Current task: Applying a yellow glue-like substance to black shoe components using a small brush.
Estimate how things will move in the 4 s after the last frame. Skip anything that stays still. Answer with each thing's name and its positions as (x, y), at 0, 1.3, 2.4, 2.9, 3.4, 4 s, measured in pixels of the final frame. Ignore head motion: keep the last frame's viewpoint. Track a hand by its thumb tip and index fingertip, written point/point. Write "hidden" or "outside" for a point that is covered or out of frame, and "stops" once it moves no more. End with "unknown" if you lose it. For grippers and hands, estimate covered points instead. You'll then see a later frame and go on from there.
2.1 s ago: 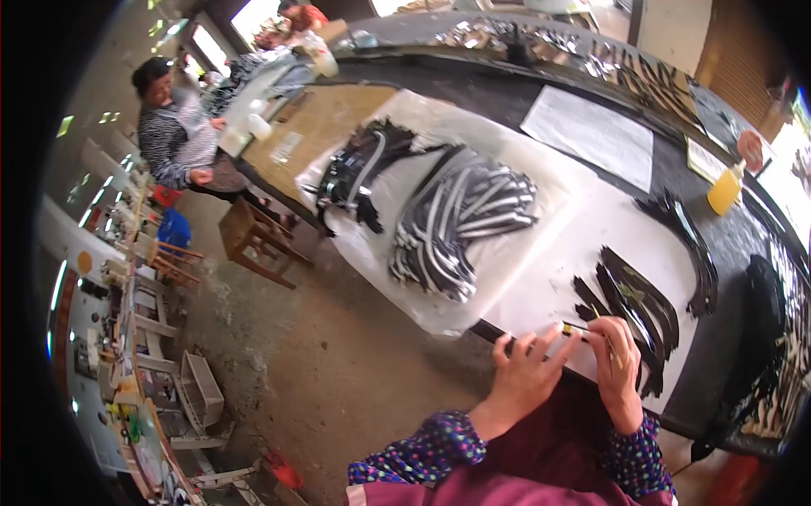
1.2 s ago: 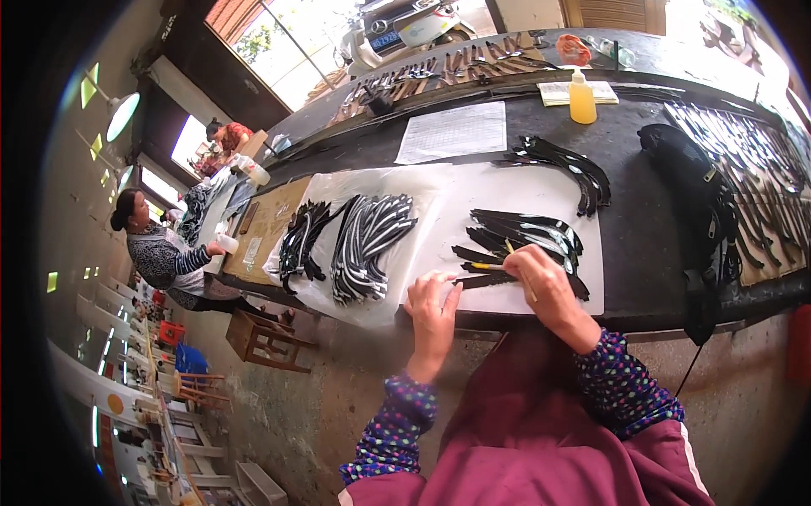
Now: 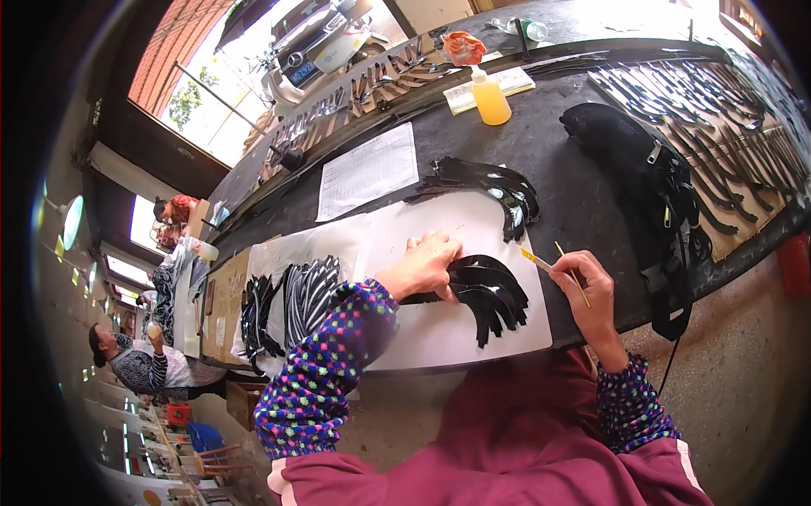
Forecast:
flat yellow and white template strip: (537, 261) (533, 265) (530, 261) (530, 263) (541, 269) (494, 257)
thin wooden stick tool: (573, 275) (567, 281) (558, 262) (561, 264) (572, 274) (530, 255)
left hand: (451, 302)/(454, 261) (671, 358)/(598, 312) unknown
right hand: (555, 272)/(558, 269) (551, 277)/(552, 273) (545, 266)/(547, 263) (547, 270)/(548, 268) (558, 276)/(559, 273) (514, 261)/(515, 260)

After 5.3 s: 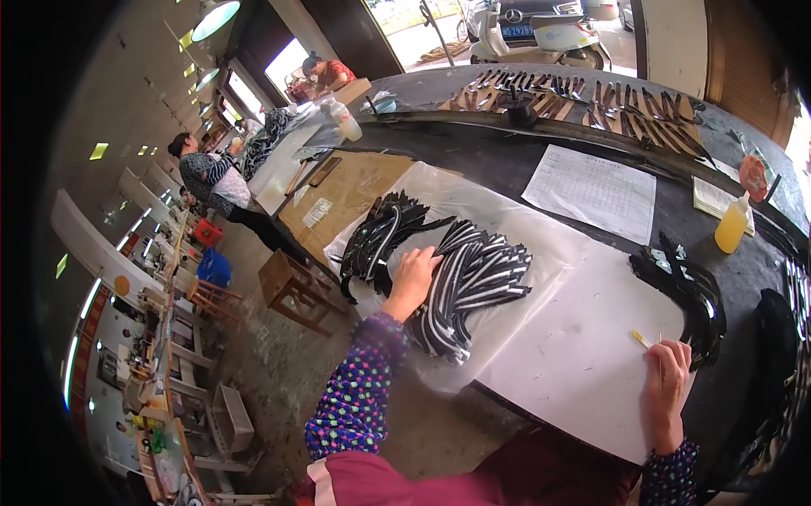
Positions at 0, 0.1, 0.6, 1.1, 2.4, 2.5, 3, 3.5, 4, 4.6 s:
thin wooden stick tool: (661, 357) (661, 354) (437, 269) hidden (654, 383) (648, 390) (651, 378) (643, 388) (644, 382) (646, 378)
bunch of curved black strips: hidden hidden hidden (386, 210) (611, 380) (612, 380) (614, 382) (606, 387) (610, 385) (613, 381)
left hand: (437, 257)/(431, 247) (436, 253)/(431, 248) (440, 272)/(445, 256) (367, 221)/(369, 217) (593, 422)/(605, 408) (601, 416)/(614, 398) (597, 401)/(616, 375) (588, 393)/(609, 380) (586, 393)/(602, 382) (594, 395)/(613, 363)
right hand: (657, 356)/(656, 352) (651, 353)/(651, 348) (422, 305)/(421, 268) (430, 299)/(432, 281) (629, 390)/(642, 368) (629, 393)/(642, 370) (636, 386)/(644, 374) (632, 386)/(633, 376) (634, 380)/(633, 371) (638, 373)/(636, 365)

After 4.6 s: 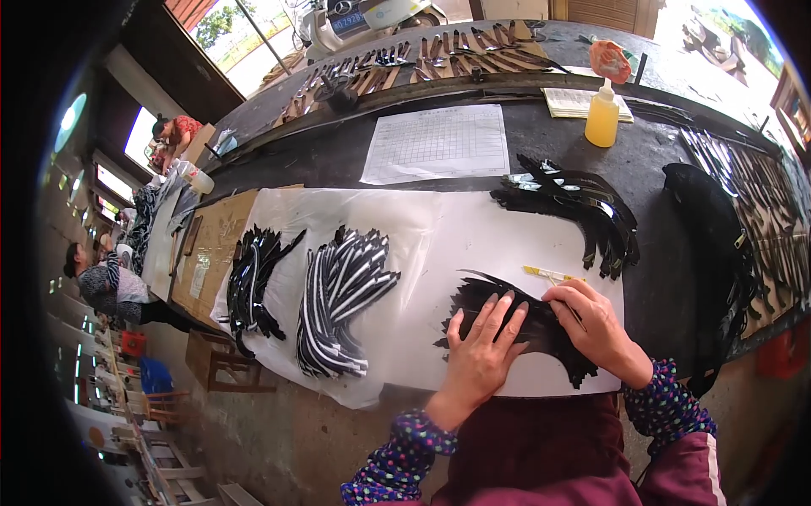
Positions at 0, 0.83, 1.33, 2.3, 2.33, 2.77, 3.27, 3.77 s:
thin wooden stick tool: (566, 305) (572, 284) (609, 236) (587, 286) (590, 283) (609, 243) (597, 260) (585, 266)
bunch of curved black strips: (532, 323) (539, 319) (544, 315) (544, 334) stops
single curved black strip: (520, 290) (528, 271) (573, 224) (563, 198) (562, 197) (558, 186) stops
single curved black strip: hidden hidden hidden hidden hidden (574, 236) (558, 256) (544, 263)
left hand: (520, 343)/(522, 305) (517, 332)/(522, 299) (517, 329)/(521, 297) (556, 293)/(551, 298) (551, 295)/(546, 304) (520, 284)/(520, 299) (536, 286)/(539, 280) (549, 295)/(548, 287)
right hand: (555, 304)/(549, 296) (566, 290)/(558, 278) (600, 243)/(593, 233) (578, 283)/(568, 272) (582, 277)/(573, 266) (592, 246)/(582, 236) (574, 273)/(574, 250) (569, 274)/(565, 263)

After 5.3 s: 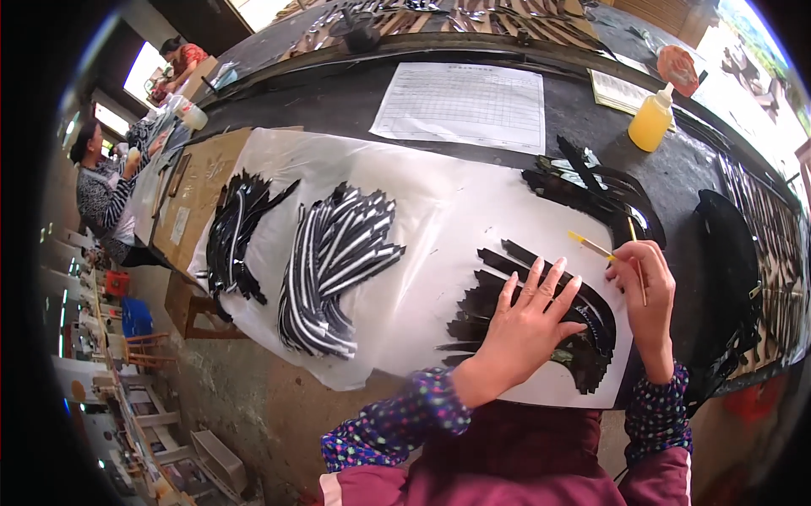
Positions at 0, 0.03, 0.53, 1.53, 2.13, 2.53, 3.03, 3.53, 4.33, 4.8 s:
flat yellow and white template strip: (592, 245) (586, 242) (527, 253) (526, 256) (526, 256) (529, 255) (526, 256) (513, 247) (500, 258) (514, 256)
thin wooden stick tool: (637, 262) (630, 261) (575, 273) (573, 281) (573, 283) (573, 281) (574, 245) (555, 244) (556, 253) (564, 255)
left hand: (573, 323)/(571, 274) (569, 324)/(569, 277) (509, 310)/(517, 269) (511, 307)/(515, 275) (510, 303)/(517, 272) (510, 304)/(527, 267) (512, 298)/(525, 261) (509, 297)/(523, 260) (527, 287)/(530, 251) (525, 285)/(527, 250)
right hand: (622, 260)/(620, 253) (612, 261)/(610, 253) (561, 277)/(554, 268) (563, 289)/(551, 272) (565, 293)/(554, 274) (565, 292)/(554, 273) (552, 243)/(539, 243) (530, 244)/(523, 249) (554, 257)/(549, 249) (555, 258)/(554, 251)

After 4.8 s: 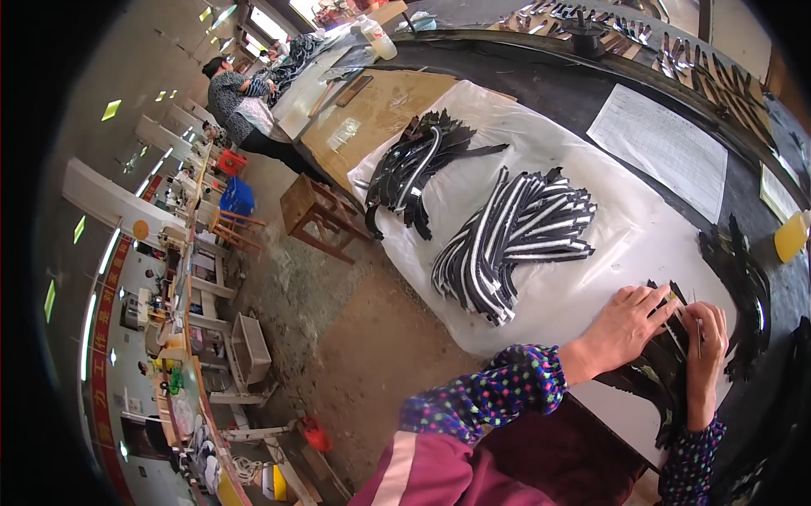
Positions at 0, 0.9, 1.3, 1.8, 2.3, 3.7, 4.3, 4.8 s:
flat yellow and white template strip: (670, 299) (674, 306) (680, 308) (647, 309) (646, 314) hidden hidden (654, 317)
thin wooden stick tool: (698, 318) (692, 324) (699, 333) (670, 335) (667, 337) hidden hidden (678, 349)
left hand: (658, 329)/(674, 300) (639, 344)/(647, 318) (629, 348)/(645, 319) (627, 353)/(639, 320) unknown
right hand: (691, 317)/(693, 311) (689, 325)/(689, 316) (692, 326)/(694, 314) (660, 332)/(661, 313) (659, 335)/(659, 317) (696, 298)/(692, 288) (699, 309)/(694, 300) (671, 346)/(669, 331)

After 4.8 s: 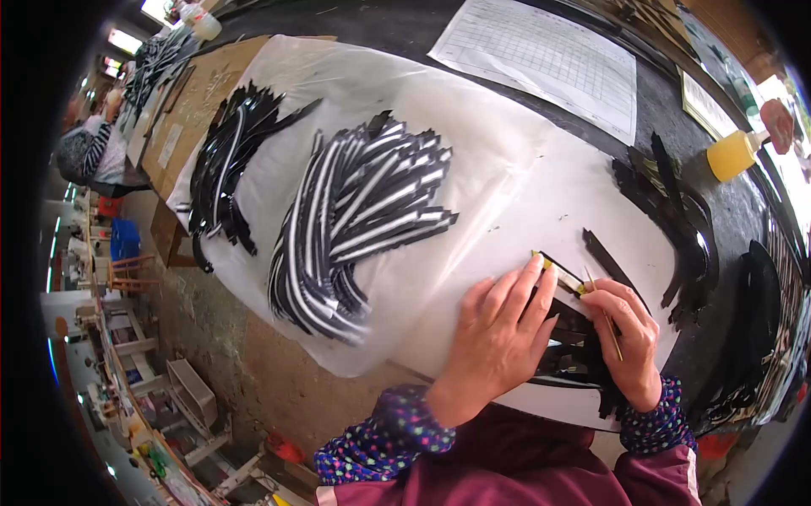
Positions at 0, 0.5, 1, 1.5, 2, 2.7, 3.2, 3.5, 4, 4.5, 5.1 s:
flat yellow and white template strip: (564, 278) (556, 287) (558, 283) (546, 269) (545, 266) (549, 256) (553, 250) (545, 262) (561, 265) (550, 298) (550, 302)
thin wooden stick tool: (604, 314) (597, 323) (597, 309) (597, 278) (596, 274) (590, 289) (589, 279) (587, 280) (611, 298) (599, 330) (593, 337)
single curved black strip: (575, 281) (575, 281) (575, 281) (575, 281) (575, 281) (574, 267) (586, 268) (595, 272) stops
left hand: (547, 321)/(552, 273) (537, 326)/(541, 280) (536, 323)/(553, 280) (543, 318)/(552, 279) (543, 317)/(553, 278) (518, 329)/(532, 308) (528, 338)/(527, 326) (525, 336)/(536, 310) (525, 337)/(546, 299) (529, 342)/(533, 304) (532, 344)/(532, 306)
right hand: (593, 307)/(588, 295) (583, 321)/(582, 302) (591, 317)/(587, 298) (563, 271)/(555, 267) (566, 269)/(555, 270) (581, 288)/(580, 276) (586, 285)/(582, 269) (584, 291)/(578, 269) (599, 287)/(597, 276) (587, 320)/(585, 309) (582, 327)/(579, 315)

